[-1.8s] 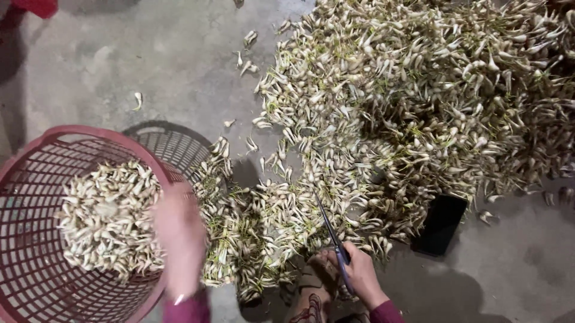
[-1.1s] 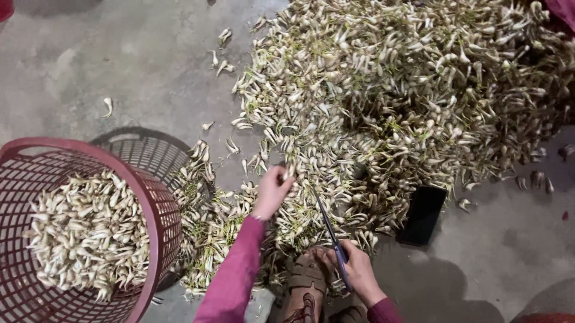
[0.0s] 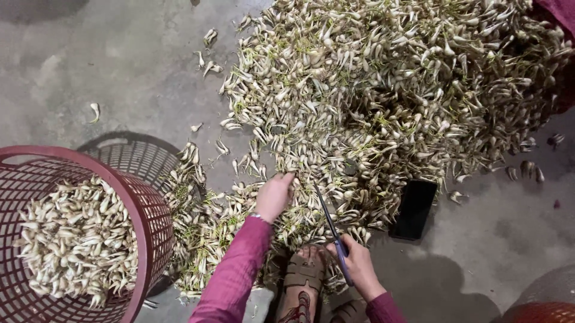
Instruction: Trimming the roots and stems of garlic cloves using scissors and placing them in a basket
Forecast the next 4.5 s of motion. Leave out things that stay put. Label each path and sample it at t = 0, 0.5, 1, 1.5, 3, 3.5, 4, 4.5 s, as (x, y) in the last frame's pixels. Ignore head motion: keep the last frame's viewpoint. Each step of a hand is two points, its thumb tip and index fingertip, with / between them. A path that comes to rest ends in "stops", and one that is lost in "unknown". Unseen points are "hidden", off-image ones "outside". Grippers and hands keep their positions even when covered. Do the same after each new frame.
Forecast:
purple-handled scissors: (336, 239) (309, 250) (306, 252) (324, 239) (309, 251) (304, 253) (313, 248) (312, 247)
white garlic clove: (295, 180) (264, 209) (279, 224) hidden hidden hidden hidden hidden
white garlic clove: hidden hidden hidden hidden (234, 198) (266, 222) hidden hidden
left hand: (287, 186)/(288, 184) (267, 210)/(268, 206) (281, 226)/(284, 220) (122, 242)/(106, 227) (243, 201)/(235, 201) (266, 226)/(272, 222) (243, 188)/(241, 192) (233, 197)/(237, 188)
right hand: (328, 245)/(335, 253) (305, 260)/(304, 257) (303, 262)/(307, 261) (318, 249)/(322, 255) (303, 265)/(317, 268) (300, 269)/(310, 262) (308, 261)/(321, 265) (309, 261)/(319, 263)

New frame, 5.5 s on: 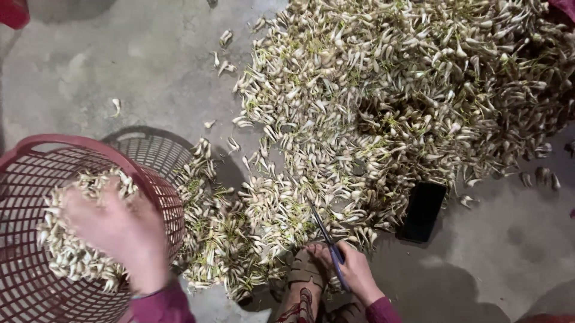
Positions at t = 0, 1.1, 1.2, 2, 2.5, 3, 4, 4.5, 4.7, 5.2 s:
purple-handled scissors: (327, 239) (319, 244) (320, 244) (317, 249) (320, 249) (329, 242) (314, 243) (419, 223) (478, 206) (442, 219)
white garlic clove: hidden hidden (273, 190) (287, 215) (292, 217) hidden hidden hidden hidden hidden
white garlic clove: hidden hidden hidden hidden hidden (281, 181) (272, 222) hidden hidden hidden
left hand: (137, 196)/(126, 181) (268, 209)/(271, 201) (269, 204)/(274, 201) (283, 220)/(287, 211) (286, 215)/(291, 208) (280, 187)/(277, 179) (263, 225)/(266, 219) (176, 253)/(174, 242) (201, 236)/(190, 230) (227, 222)/(228, 217)
right hand: (322, 252)/(332, 260) (316, 258)/(326, 263) (317, 258)/(326, 262) (313, 261)/(316, 255) (315, 259)/(322, 264) (323, 254)/(331, 262) (315, 258)/(319, 256) (413, 239)/(424, 233) (470, 234)/(452, 206) unknown

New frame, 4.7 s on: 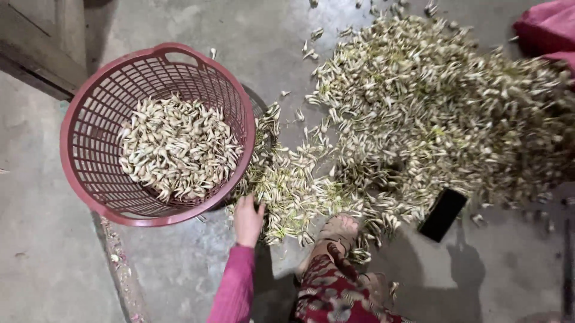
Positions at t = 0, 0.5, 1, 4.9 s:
purple-handled scissors: (569, 274) (514, 276) (472, 277) hidden
left hand: (261, 208)/(254, 199) (286, 203)/(288, 199) (379, 221)/(373, 225) (199, 191)/(191, 180)

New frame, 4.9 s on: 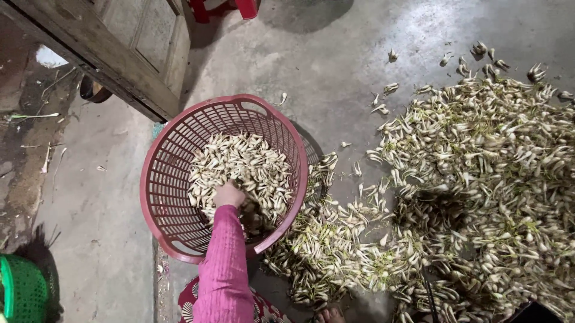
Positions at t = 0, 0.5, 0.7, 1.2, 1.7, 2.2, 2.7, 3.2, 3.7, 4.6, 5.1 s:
purple-handled scissors: hidden (425, 304) outside (420, 312) (426, 322) outside outside outside outside outside (440, 322)
white garlic clove: hidden hidden hidden hidden hidden (422, 280) (422, 293) hidden hidden hidden hidden
white garlic clove: hidden hidden hidden hidden hidden hidden hidden (406, 207) (412, 268) hidden hidden
left hand: (246, 195)/(240, 184) (225, 144)/(223, 147) (215, 162)/(216, 154) (369, 220)/(372, 221) (367, 199)/(365, 198) (418, 284)/(430, 281) (420, 290)/(424, 296) (408, 222)/(411, 215) (411, 273)/(417, 264) (404, 222)/(412, 219) (420, 274)/(428, 268)

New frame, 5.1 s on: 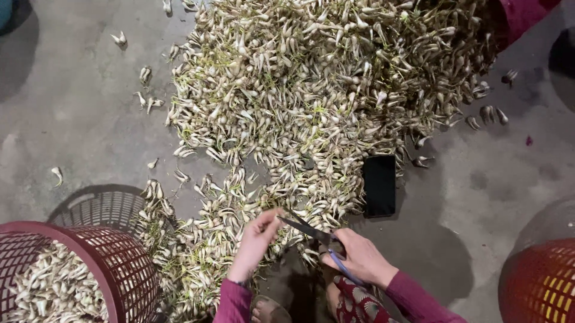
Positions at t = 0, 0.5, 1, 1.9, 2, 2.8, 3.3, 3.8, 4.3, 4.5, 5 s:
purple-handled scissors: (322, 237) (323, 237) (347, 222) (334, 237) (333, 237) (352, 231) (353, 230) (334, 246) (335, 243) (346, 237) (356, 231)
left hand: (278, 221)/(283, 208) (283, 223)/(289, 220) (285, 155)/(285, 151) (293, 220)/(297, 209) (295, 222)/(299, 212) (228, 200)/(226, 196) (287, 184)/(281, 178) (284, 225)/(290, 213) (290, 233)/(297, 221) (313, 228)/(315, 232) (233, 217)/(236, 210)
right hand: (324, 259)/(339, 248) (325, 258)/(344, 254) (344, 243)/(361, 239) (331, 250)/(336, 245) (332, 252)/(334, 242) (347, 243)/(361, 249) (348, 246)/(364, 251) (335, 263)/(348, 259) (332, 261)/(354, 261) (342, 251)/(352, 247) (350, 245)/(365, 251)

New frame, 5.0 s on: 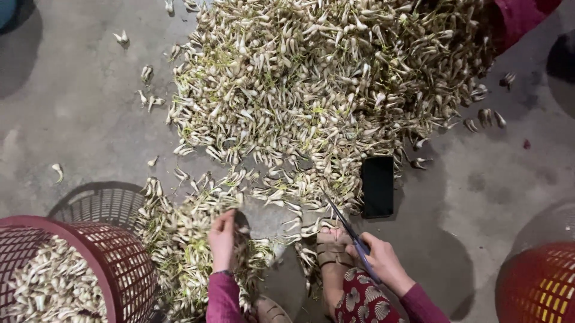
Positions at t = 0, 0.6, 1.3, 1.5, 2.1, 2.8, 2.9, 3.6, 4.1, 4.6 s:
purple-handled scissors: (352, 235) (343, 241) (344, 240) (344, 238) (344, 240) (345, 241) (344, 241) (332, 239) (330, 241) (337, 241)
handful of garlic cloves: hidden hidden hidden hidden (269, 209) (267, 224) (272, 221) (289, 231) (287, 233) (285, 219)
left hand: (231, 218)/(234, 212) (278, 208)/(277, 204) (274, 203)/(274, 200) (294, 192)/(290, 189) (268, 200)/(271, 199) (267, 213)/(273, 209) (277, 207)/(279, 209) (298, 234)/(303, 218) (299, 235)/(302, 233) (291, 224)/(293, 218)
right hand: (346, 249)/(362, 255) (339, 256)/(354, 259) (338, 256)/(354, 260) (341, 255)/(357, 259) (340, 257)/(355, 261) (340, 257)/(356, 261) (340, 257)/(353, 262) (334, 262)/(353, 241) (330, 265)/(352, 251) (337, 261)/(356, 259)

